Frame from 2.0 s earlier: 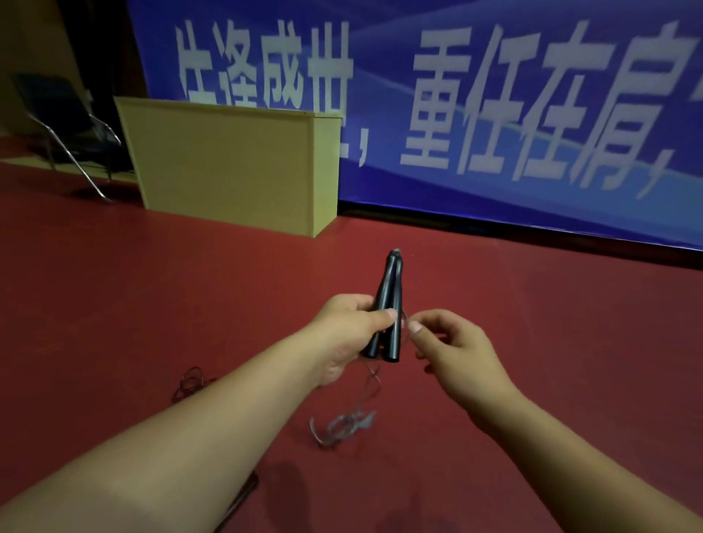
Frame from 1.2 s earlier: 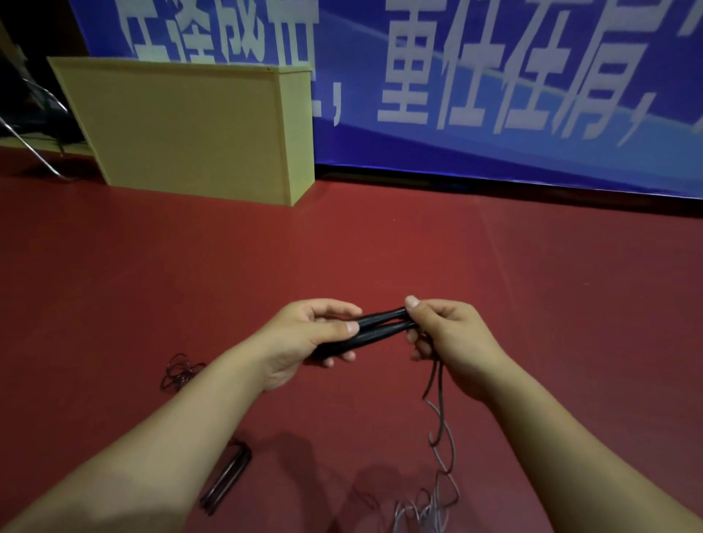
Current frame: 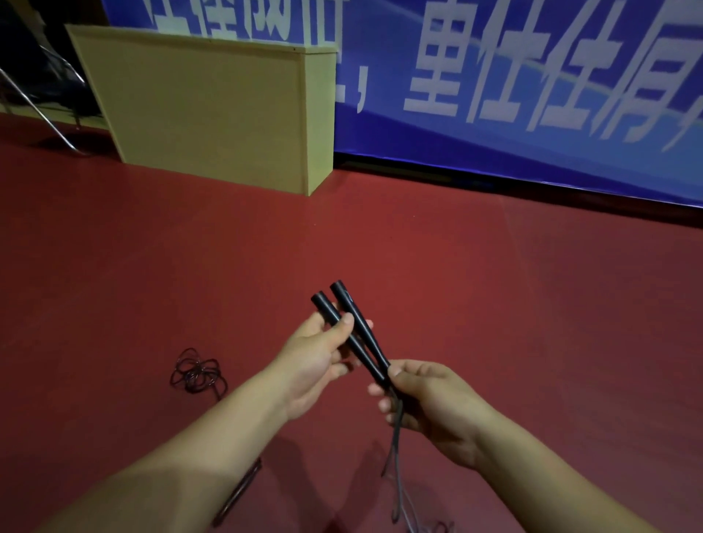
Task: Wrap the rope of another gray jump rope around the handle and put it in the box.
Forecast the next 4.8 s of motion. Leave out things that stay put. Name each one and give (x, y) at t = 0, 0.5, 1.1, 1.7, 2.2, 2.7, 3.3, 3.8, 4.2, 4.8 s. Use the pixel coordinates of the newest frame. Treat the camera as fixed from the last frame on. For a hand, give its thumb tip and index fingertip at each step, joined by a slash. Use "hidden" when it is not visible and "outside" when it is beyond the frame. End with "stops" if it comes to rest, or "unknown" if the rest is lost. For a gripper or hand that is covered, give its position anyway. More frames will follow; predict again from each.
gray jump rope with black handles: (355, 334) (353, 330) (278, 310) (369, 383) (367, 379) (346, 365) (353, 374) (355, 380) (371, 408) (375, 384)
left hand: (352, 317)/(359, 312) (363, 325)/(376, 327) (289, 308)/(292, 315) (375, 387)/(369, 402) (373, 392)/(357, 395) (344, 378)/(347, 376) (355, 381)/(358, 391) (361, 384)/(359, 400) (380, 419)/(381, 434) (382, 413)/(378, 404)
right hand: (387, 369)/(369, 373) (381, 360)/(363, 375) (399, 382)/(418, 402) (402, 338)/(408, 368) (401, 340)/(405, 368) (418, 386)/(415, 378) (437, 358)/(436, 360) (438, 341)/(436, 344) (425, 345)/(432, 346) (417, 380)/(408, 391)

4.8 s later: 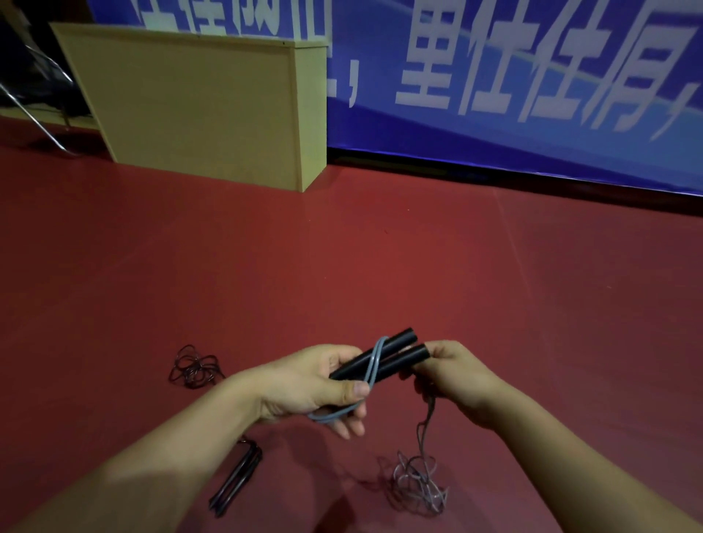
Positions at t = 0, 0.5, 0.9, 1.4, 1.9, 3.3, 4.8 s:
gray jump rope with black handles: (368, 367) (368, 343) (340, 335) (344, 343) (367, 370) (350, 311) (325, 323)
left hand: (373, 393)/(371, 386) (376, 362)/(376, 357) (348, 349)/(344, 355) (347, 355)/(349, 321) (367, 385)/(375, 357) (356, 323)/(358, 332) (328, 334)/(318, 330)
right hand: (409, 363)/(400, 374) (386, 342)/(389, 359) (361, 374)/(357, 376) (360, 370)/(358, 387) (388, 356)/(403, 382) (373, 348)/(382, 350) (383, 355)/(401, 373)

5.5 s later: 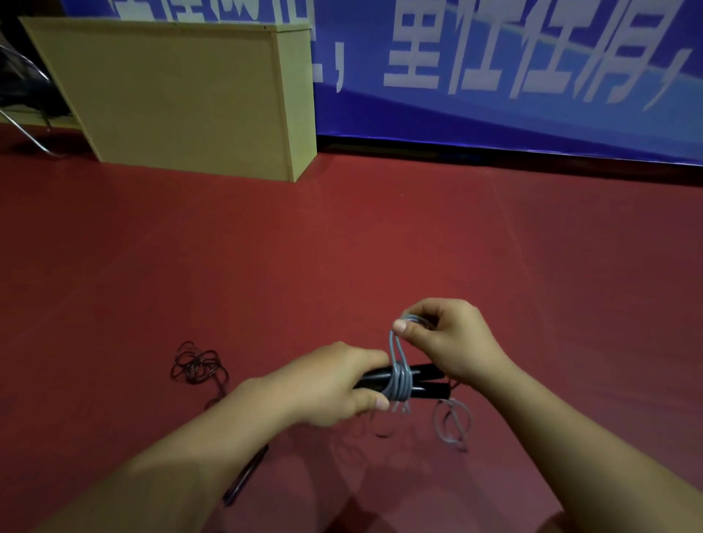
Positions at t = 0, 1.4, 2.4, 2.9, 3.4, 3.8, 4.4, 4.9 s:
gray jump rope with black handles: (391, 382) (320, 299) (365, 357) (383, 327) (330, 289) (291, 293) (317, 338) (376, 386)
left hand: (388, 400)/(372, 381) (324, 312)/(326, 315) (355, 370)/(352, 350) (382, 352)/(385, 336) (336, 304)/(339, 306) (300, 305)/(302, 310) (314, 353)/(310, 342) (362, 400)/(361, 390)
right hand: (392, 323)/(402, 328) (403, 332)/(413, 340) (394, 326)/(391, 327) (410, 324)/(413, 313) (385, 338)/(386, 337) (385, 345)/(393, 352) (388, 334)/(390, 340) (404, 314)/(400, 320)

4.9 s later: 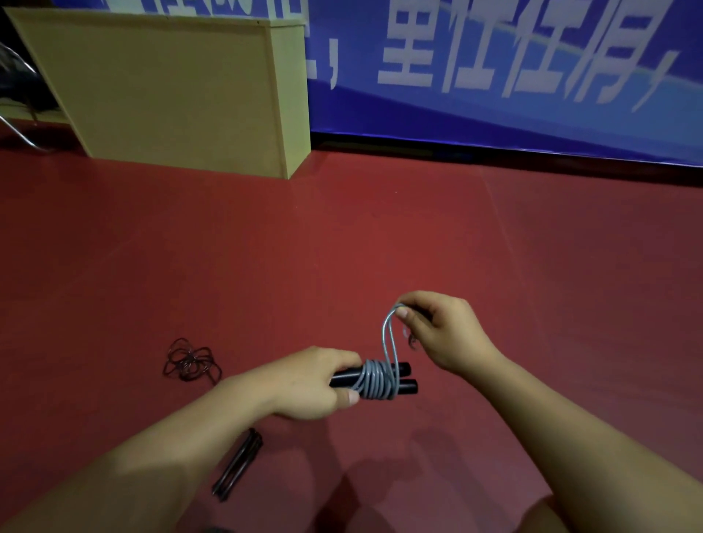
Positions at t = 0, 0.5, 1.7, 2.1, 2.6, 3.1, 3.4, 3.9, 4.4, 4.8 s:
gray jump rope with black handles: (370, 379) (378, 345) (311, 284) (305, 283) (296, 282) (286, 283) (285, 284) (279, 284) (258, 282) (249, 286)
left hand: (357, 393)/(356, 383) (367, 366)/(386, 353) (310, 302)/(314, 302) (305, 301)/(308, 300) (296, 297)/(296, 293) (289, 293)/(291, 298) (288, 294)/(291, 297) (281, 293)/(285, 296) (262, 291)/(266, 296) (251, 297)/(251, 296)
right hand: (398, 308)/(394, 314) (400, 331)/(401, 338) (383, 342)/(377, 333) (385, 331)/(374, 329) (388, 313)/(399, 324) (390, 313)/(395, 326) (392, 315)/(391, 334) (396, 304)/(402, 326) (397, 321)/(409, 340) (390, 315)/(393, 327)

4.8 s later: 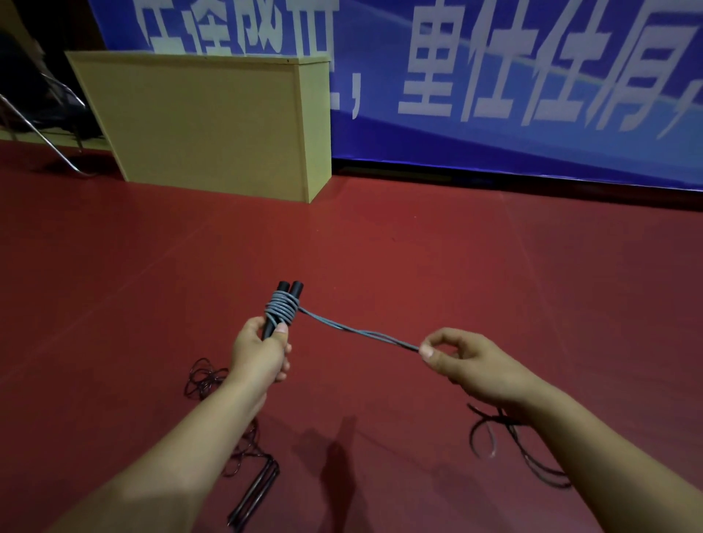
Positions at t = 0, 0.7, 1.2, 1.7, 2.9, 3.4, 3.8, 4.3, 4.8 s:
gray jump rope with black handles: (280, 312) (288, 308) (348, 382) (409, 435) (366, 315) (295, 314) (323, 339) (393, 417) (445, 393)
left hand: (279, 322)/(280, 322) (287, 319)/(283, 311) (337, 392)/(337, 371) (389, 438)/(401, 428) (368, 333)/(369, 327) (292, 330)/(293, 324) (312, 349)/(311, 331) (375, 421)/(364, 406) (428, 410)/(428, 410)
right hand: (420, 347)/(423, 359) (406, 374)/(428, 396) (403, 350)/(396, 362) (440, 317)/(435, 322) (386, 357)/(393, 386) (371, 362)/(370, 377) (385, 374)/(395, 387) (399, 352)/(396, 350) (431, 345)/(438, 360)

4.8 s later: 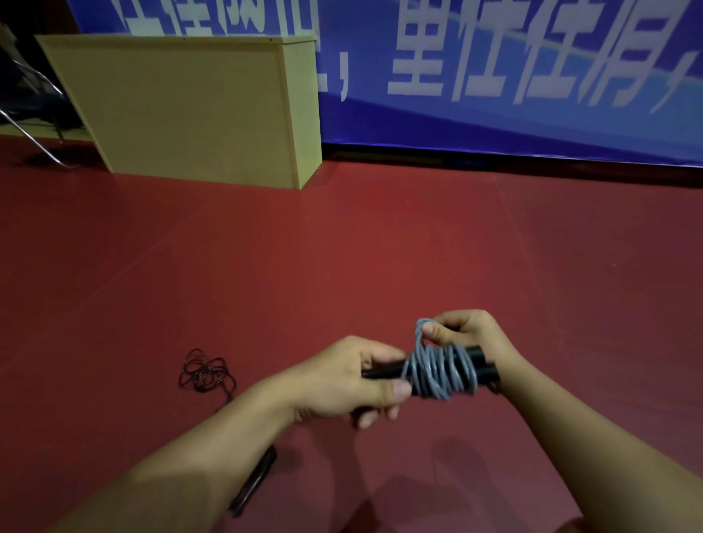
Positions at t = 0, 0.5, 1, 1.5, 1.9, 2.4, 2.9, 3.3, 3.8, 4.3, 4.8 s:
gray jump rope with black handles: (431, 373) (358, 302) (347, 307) (338, 300) (335, 299) (309, 303) (318, 305) (361, 356) (416, 388) (342, 290) (322, 283)
left hand: (411, 390)/(413, 390) (361, 318)/(365, 324) (345, 324)/(345, 331) (334, 318)/(330, 321) (332, 318)/(327, 318) (315, 313)/(316, 326) (317, 323)/(305, 314) (350, 372)/(346, 351) (387, 395)/(401, 376) (335, 316)/(337, 311) (324, 301)/(327, 304)
right hand: (417, 326)/(424, 340) (392, 357)/(417, 369) (389, 359)/(382, 361) (373, 348)/(402, 361) (375, 344)/(386, 355) (373, 348)/(374, 353) (394, 323)/(391, 324) (392, 325)/(385, 324) (400, 334)/(408, 321) (381, 336)/(388, 359) (385, 328)/(399, 321)

